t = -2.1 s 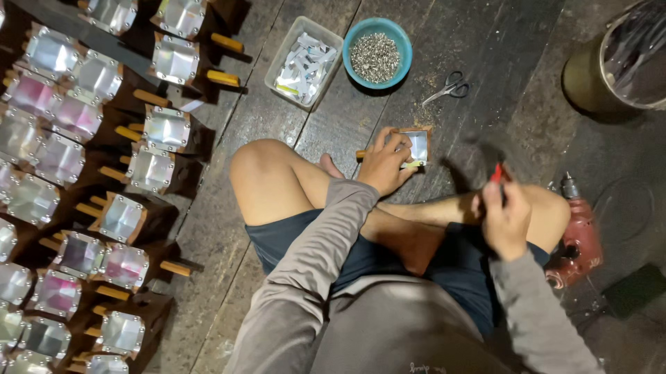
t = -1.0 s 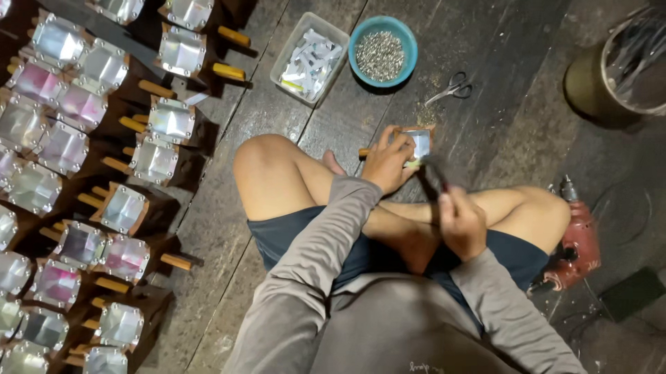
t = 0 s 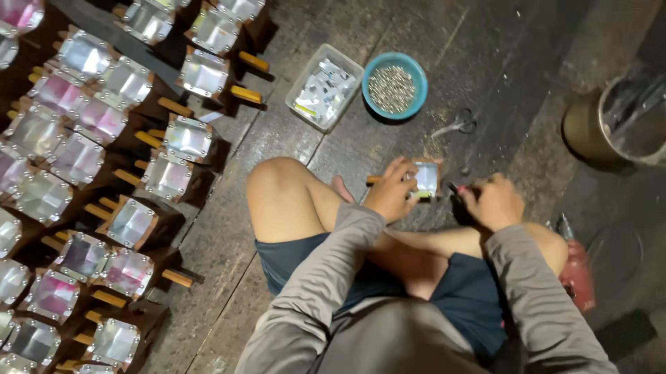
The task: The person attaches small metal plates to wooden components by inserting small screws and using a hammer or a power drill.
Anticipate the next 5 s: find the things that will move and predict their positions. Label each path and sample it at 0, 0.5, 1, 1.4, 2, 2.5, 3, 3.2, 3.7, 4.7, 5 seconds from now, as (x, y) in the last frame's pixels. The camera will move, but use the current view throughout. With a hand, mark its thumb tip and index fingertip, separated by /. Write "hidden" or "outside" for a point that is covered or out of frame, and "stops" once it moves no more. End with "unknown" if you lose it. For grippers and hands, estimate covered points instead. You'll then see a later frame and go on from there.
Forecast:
small silver screw: hidden hidden hidden (391, 89) (451, 123) (428, 194) (425, 194) (427, 195) (424, 195) (425, 193) hidden
right hand: (463, 194)/(474, 189) (392, 104)/(398, 99) (397, 106)/(392, 101) (394, 89)/(389, 87) (452, 126)/(453, 121) (429, 197)/(430, 192) (426, 194)/(427, 190) (430, 194)/(431, 190) (426, 196)/(427, 193) (427, 194)/(437, 202) (467, 206)/(484, 198)

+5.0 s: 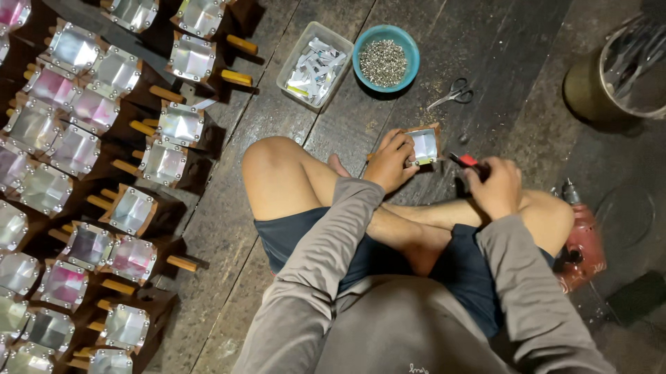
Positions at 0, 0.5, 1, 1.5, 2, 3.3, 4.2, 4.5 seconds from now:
claw hammer with red and black handle: (470, 163) (473, 160) (497, 178) (448, 187) (461, 185) (461, 160) hidden hidden
left hand: (417, 167)/(409, 159) (419, 167)/(411, 159) (419, 167)/(412, 161) (419, 167)/(412, 160) (419, 168)/(412, 160) (414, 163)/(412, 154) (400, 145)/(392, 130) (402, 143)/(394, 137)
right hand: (466, 174)/(483, 165) (474, 168)/(478, 156) (488, 181)/(477, 191) (443, 192)/(446, 195) (461, 194)/(456, 209) (461, 167)/(462, 159) (336, 82)/(336, 79) (337, 70)/(332, 69)

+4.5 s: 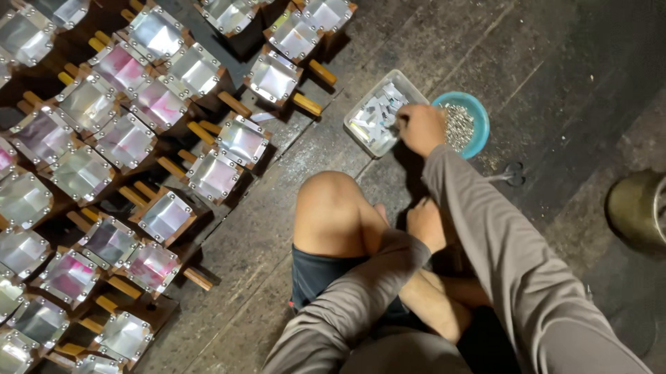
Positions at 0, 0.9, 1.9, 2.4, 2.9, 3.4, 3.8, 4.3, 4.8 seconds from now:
red power drill: (603, 361) (603, 361) (603, 361) (603, 361) (603, 361) (603, 361) (587, 352) outside (585, 340)
small metal plate: (396, 126) (466, 247) (462, 248) (465, 248) (464, 248) (470, 250) (472, 251) (469, 248) (467, 248)
left hand: (452, 220)/(444, 209) (454, 256)/(465, 235) (461, 255)/(459, 245) (466, 258)/(465, 245) (465, 256)/(467, 248) (467, 254)/(462, 247) (471, 255)/(464, 250) (465, 251)/(465, 242) (465, 249)/(465, 246)
right hand: (403, 123)/(398, 120) (473, 252)/(475, 247) (465, 252)/(468, 246) (468, 252)/(473, 247) (466, 254)/(470, 247) (597, 344)/(599, 346) (591, 368)/(577, 360) outside outside/(637, 347)

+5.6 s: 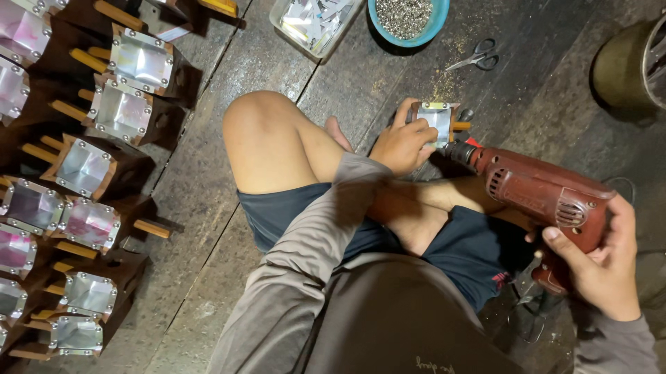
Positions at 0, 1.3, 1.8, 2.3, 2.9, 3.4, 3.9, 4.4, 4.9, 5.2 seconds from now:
red power drill: (543, 195) (520, 200) (590, 234) (536, 211) (519, 198) (518, 196) (507, 188) (498, 175) (554, 197) outside
left hand: (431, 148)/(432, 140) (432, 149)/(429, 143) (432, 150)/(428, 143) (427, 146)/(426, 143) (425, 146)/(424, 142) (423, 146)/(423, 142) (417, 147)/(422, 140) (413, 148)/(417, 145) (419, 145)/(418, 145) (435, 148)/(427, 145)
right hand: (551, 235)/(595, 193) (538, 220)/(558, 159) (586, 250)/(649, 218) (539, 239)/(569, 195) (527, 229)/(556, 180) (528, 226)/(554, 179) (519, 227)/(544, 163) (514, 216)/(522, 148) (549, 237)/(593, 169) outside

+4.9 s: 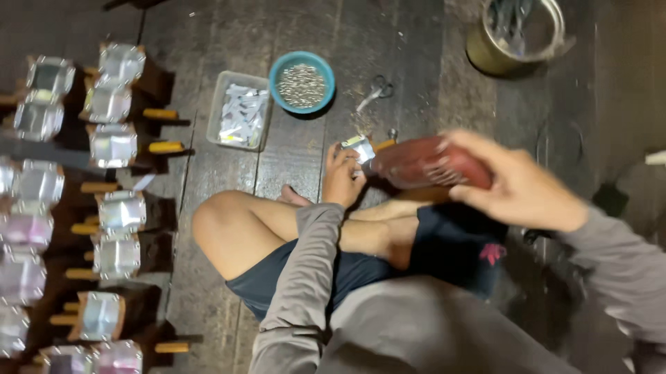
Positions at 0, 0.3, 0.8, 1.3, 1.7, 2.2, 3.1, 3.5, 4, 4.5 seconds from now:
red power drill: (433, 165) (624, 164) (555, 220) (540, 214) stops
right hand: (456, 195)/(447, 134) (612, 201)/(630, 169) (553, 237)/(539, 234) (546, 230)/(563, 242) (369, 88)/(372, 78) (310, 98)/(308, 96) (379, 168)/(376, 162) (380, 164)/(378, 159) (376, 167)/(382, 156) (413, 166)/(406, 143)

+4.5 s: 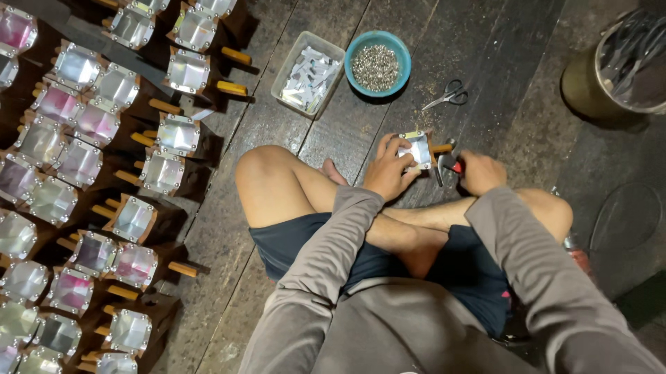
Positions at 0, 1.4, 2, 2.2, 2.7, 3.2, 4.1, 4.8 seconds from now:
claw hammer with red and black handle: (459, 168) (459, 184) (468, 146) (459, 153) stops
wooden component with shiny top and peg: (415, 151) (413, 145) (410, 145) (404, 136) (409, 134) (403, 133) (409, 136) (413, 137)
black-handled scissors: (446, 97) (446, 97) (446, 97) (446, 97) (465, 96) hidden hidden hidden
small metal plate: (418, 167) (416, 161) (416, 160) (410, 151) (413, 149) (409, 149) (414, 151) (416, 153)
left hand: (417, 172)/(411, 166) (418, 168)/(409, 161) (414, 166)/(408, 158) (410, 157)/(402, 152) (414, 155)/(406, 151) (410, 151)/(402, 147) (409, 158)/(404, 151) (409, 160)/(403, 154)
right hand: (461, 183)/(462, 158) (461, 191)/(459, 195) (468, 152)/(470, 144) (457, 139)/(462, 130) (476, 102)/(474, 97) (655, 61)/(646, 65) (382, 65)/(379, 65) (430, 148)/(430, 141)

